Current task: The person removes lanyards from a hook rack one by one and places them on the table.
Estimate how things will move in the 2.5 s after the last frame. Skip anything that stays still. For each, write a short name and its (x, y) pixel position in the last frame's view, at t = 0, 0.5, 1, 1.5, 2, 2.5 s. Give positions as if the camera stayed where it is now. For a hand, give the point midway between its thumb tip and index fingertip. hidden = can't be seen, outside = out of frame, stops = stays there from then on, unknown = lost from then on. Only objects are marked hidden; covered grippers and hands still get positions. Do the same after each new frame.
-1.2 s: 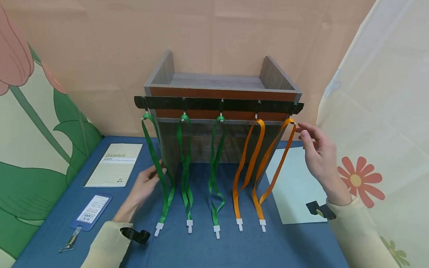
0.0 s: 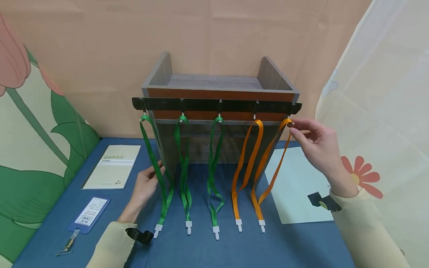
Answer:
orange lanyard: (276, 173) (276, 173) (280, 164) (297, 157) (306, 134) (309, 129)
right hand: (287, 125) (289, 127) (307, 116) (328, 98) (333, 84) (338, 69)

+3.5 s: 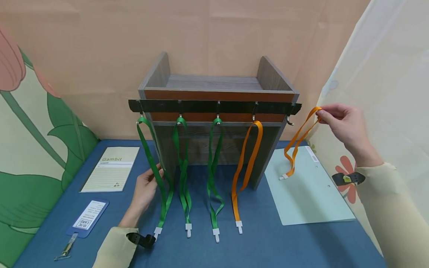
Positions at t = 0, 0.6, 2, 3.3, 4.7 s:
orange lanyard: (296, 146) (286, 161) (282, 172) stops
orange lanyard: (245, 170) (245, 170) (245, 170) (245, 170) (277, 154)
right hand: (315, 112) (302, 142) (288, 164) (254, 131) (313, 103)

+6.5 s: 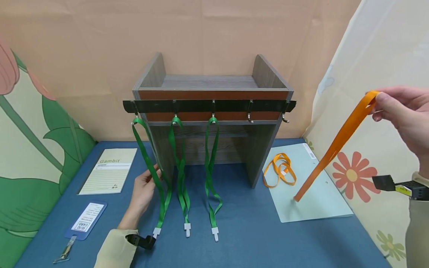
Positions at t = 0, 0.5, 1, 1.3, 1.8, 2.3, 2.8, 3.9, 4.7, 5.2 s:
orange lanyard: (335, 147) (324, 169) (309, 191) (302, 201) (296, 218) (291, 219) stops
right hand: (369, 96) (353, 122) (330, 147) (320, 158) (313, 175) (297, 190) (291, 201) (259, 177) (219, 136) (213, 129)

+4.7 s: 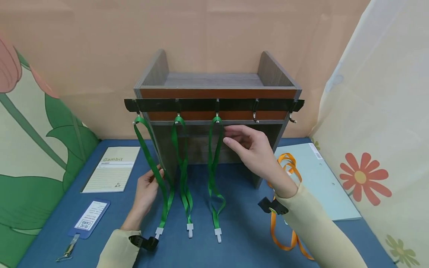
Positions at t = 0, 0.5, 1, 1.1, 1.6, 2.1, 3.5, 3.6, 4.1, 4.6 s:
green lanyard: (213, 176) (213, 176) (214, 177) (215, 178) (246, 169) (269, 154) (281, 153) (281, 153) (285, 165) (291, 190)
right hand: (223, 136) (217, 129) (218, 128) (221, 128) (257, 113) (288, 98) (301, 96) (301, 97) (308, 116) (306, 136)

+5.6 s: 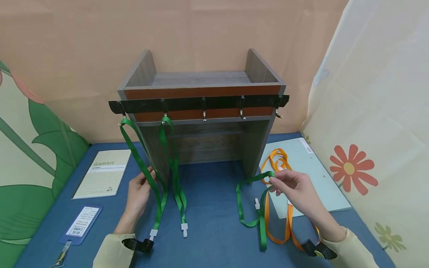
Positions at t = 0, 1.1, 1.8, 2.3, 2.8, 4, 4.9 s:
green lanyard: (255, 208) (249, 215) (242, 222) stops
green lanyard: (176, 173) (176, 173) (176, 173) (176, 173) (176, 173) (183, 173) (210, 152)
right hand: (268, 180) (251, 210) (246, 195) (196, 158) (167, 131) (176, 129) (214, 92)

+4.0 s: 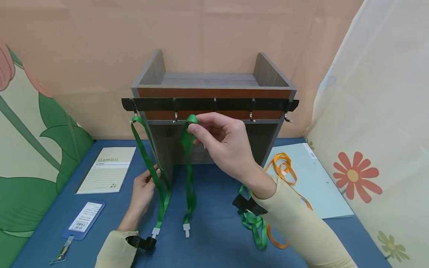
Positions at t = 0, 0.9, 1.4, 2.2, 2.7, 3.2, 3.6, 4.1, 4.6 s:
green lanyard: (190, 173) (219, 153) (229, 153) (231, 202) (227, 219) (223, 222) (224, 225) stops
right hand: (189, 128) (228, 93) (243, 111) (236, 189) (228, 197) (221, 198) (219, 210) (213, 197) (183, 160)

